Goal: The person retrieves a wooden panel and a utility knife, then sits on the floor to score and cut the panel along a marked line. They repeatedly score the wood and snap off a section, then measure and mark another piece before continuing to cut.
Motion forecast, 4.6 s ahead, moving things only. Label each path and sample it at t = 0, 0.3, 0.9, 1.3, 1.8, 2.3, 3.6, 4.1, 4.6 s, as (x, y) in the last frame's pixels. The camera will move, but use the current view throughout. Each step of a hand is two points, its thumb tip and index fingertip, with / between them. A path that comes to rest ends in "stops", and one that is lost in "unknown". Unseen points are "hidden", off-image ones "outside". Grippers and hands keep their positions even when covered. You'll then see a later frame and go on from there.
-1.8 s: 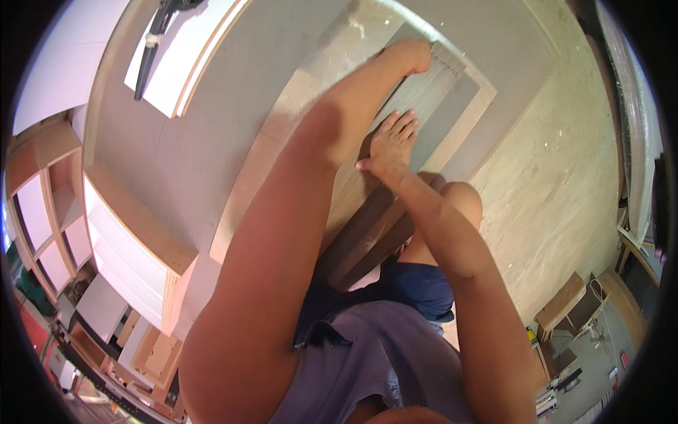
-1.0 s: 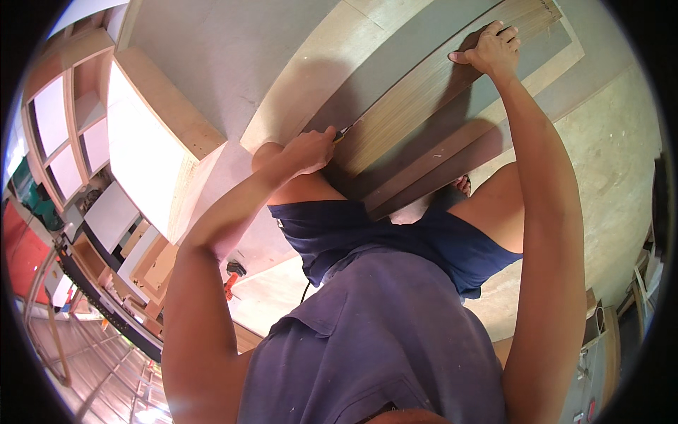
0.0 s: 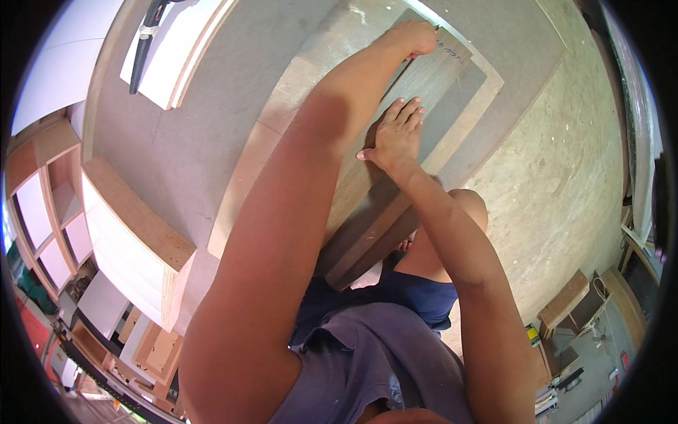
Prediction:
yellow utility knife: (432, 30) (391, 82) (320, 180) (271, 246) (403, 53) hidden (347, 105) (363, 105) (377, 106)
left hand: (420, 44)/(416, 51) (415, 49)/(407, 57) (317, 192)/(312, 182) (279, 243)/(274, 242) (408, 49)/(403, 54) (418, 45)/(413, 52) (368, 92)/(357, 90) (417, 46)/(415, 52) (370, 117)/(361, 118)

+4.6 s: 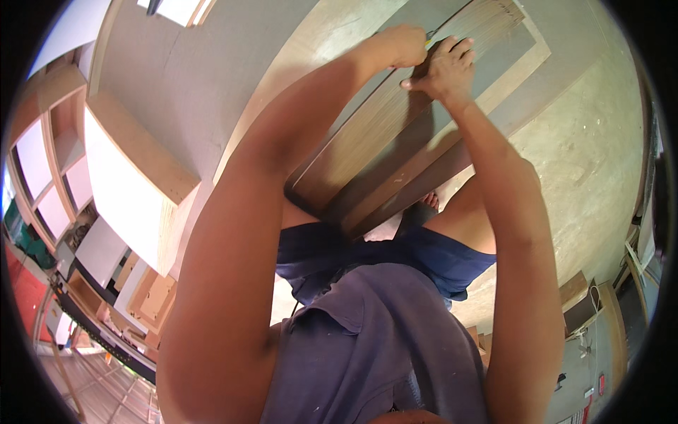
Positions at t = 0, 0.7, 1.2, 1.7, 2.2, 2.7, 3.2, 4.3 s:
yellow utility knife: (426, 42) (316, 120) outside (456, 16) (302, 174) (417, 25) hidden (320, 107)
left hand: (418, 51)/(407, 52) (337, 106)/(328, 99) outside/(468, 3) (440, 32)/(431, 35) (303, 177)/(298, 168) (434, 17)/(418, 12) outside/(469, 0) (336, 100)/(330, 91)

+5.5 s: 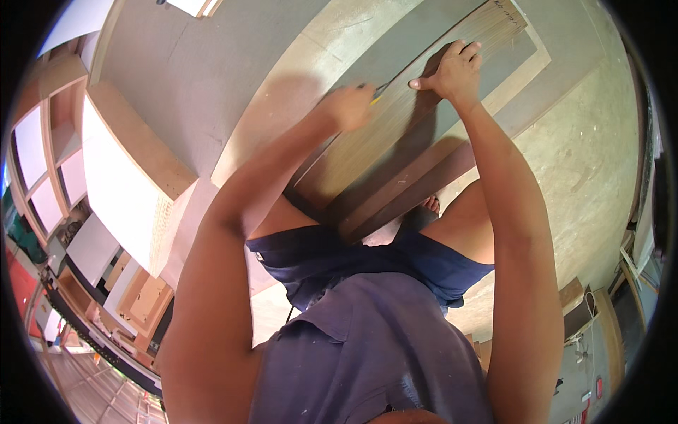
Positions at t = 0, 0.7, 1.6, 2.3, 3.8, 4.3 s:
yellow utility knife: (373, 98) (253, 115) (256, 109) stops
long wooden plank with handwriting: (400, 108) (400, 108) (400, 108) (400, 108) (490, 49) (409, 106)
grey laminate sheet: (366, 185) (366, 185) (366, 185) (330, 156) (425, 62) (433, 62)
left hand: (366, 109)/(363, 95) (293, 77)/(282, 68) (357, 105)/(329, 80) (246, 194)/(238, 198) (298, 178)/(289, 175) (290, 185)/(281, 186)
right hand: (416, 83)/(465, 42) (410, 83)/(461, 41) (410, 83)/(461, 43) (386, 100)/(400, 58) (412, 84)/(466, 78) (319, 184)/(376, 169)

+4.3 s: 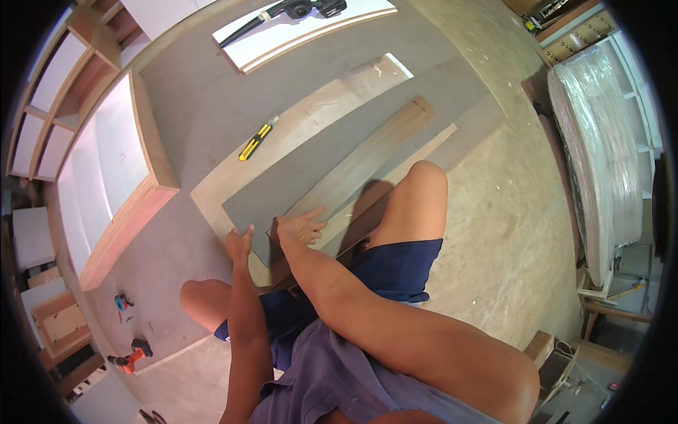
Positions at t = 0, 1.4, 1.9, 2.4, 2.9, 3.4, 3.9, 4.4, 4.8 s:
long wooden plank with handwriting: (358, 167) (342, 185) (337, 185) (343, 190) (343, 192) (341, 195) (338, 192) (339, 197) (344, 200)
grey laminate sheet: (376, 143) (366, 168) stops
left hand: (254, 225)/(244, 229) (277, 254)/(245, 242) (258, 251)/(238, 245) (270, 260)/(238, 246) (269, 259)/(237, 246) (268, 266)/(238, 259) (274, 252)/(243, 241) (271, 257)/(242, 246) (276, 265)/(251, 258)
right hand: (283, 218)/(331, 208) (412, 127)/(421, 121) (408, 128)/(422, 118) (414, 128)/(426, 122) (413, 129)/(424, 121) (410, 128)/(421, 120) (415, 123)/(427, 117) (420, 125)/(429, 118) (420, 126)/(431, 118)

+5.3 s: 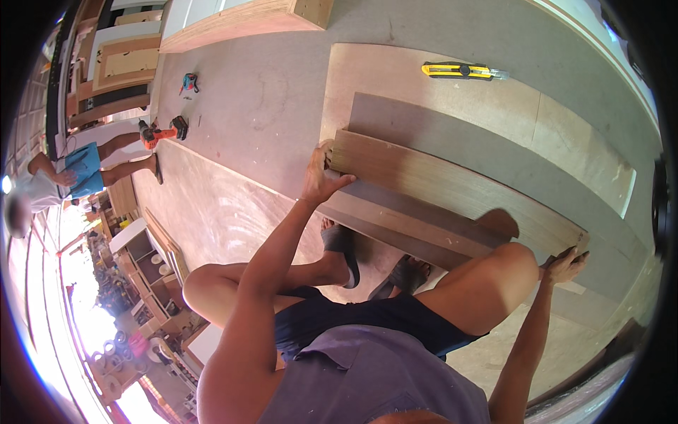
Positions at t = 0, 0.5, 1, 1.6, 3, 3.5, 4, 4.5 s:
yellow utility knife: (463, 71) (463, 71) (463, 71) (463, 71) (463, 71) (463, 71) (463, 71) (520, 90)
long wooden plank with handwriting: (466, 192) (464, 189) (464, 190) (470, 196) (472, 189) (480, 190) stops
left hand: (351, 178)/(335, 143) (353, 177)/(336, 137) (352, 174)/(337, 139) (327, 156)/(320, 138) (335, 153)/(368, 97) (339, 154)/(385, 100) (367, 139)/(403, 88) (506, 99)/(509, 83)
right hand: (576, 248)/(588, 252) (577, 250)/(587, 251) (577, 250)/(586, 252) (571, 250)/(580, 251) (572, 244)/(583, 246) (502, 205)/(541, 221) (484, 198)/(534, 217) (477, 196)/(532, 218)

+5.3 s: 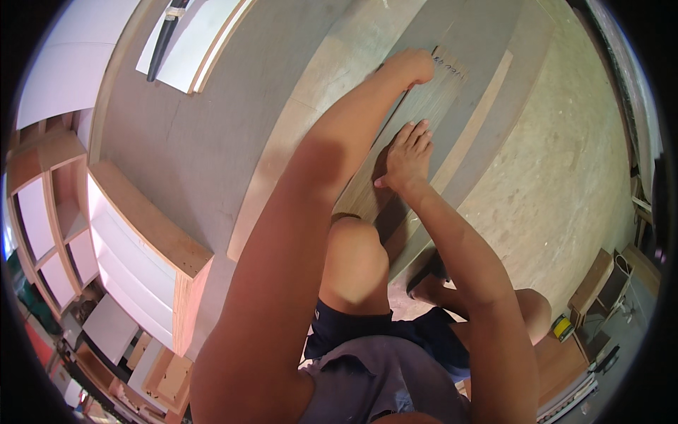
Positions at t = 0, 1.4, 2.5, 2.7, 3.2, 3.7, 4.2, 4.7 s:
yellow utility knife: (426, 57) (267, 290) (396, 104) (358, 166) (276, 295) (390, 85) (422, 68) (336, 197)
left hand: (413, 76)/(412, 81) (281, 271)/(274, 270) (399, 101)/(392, 102) (356, 174)/(349, 161) (280, 293)/(275, 287) (404, 71)/(395, 72) (421, 69)/(416, 77) (334, 204)/(330, 193)

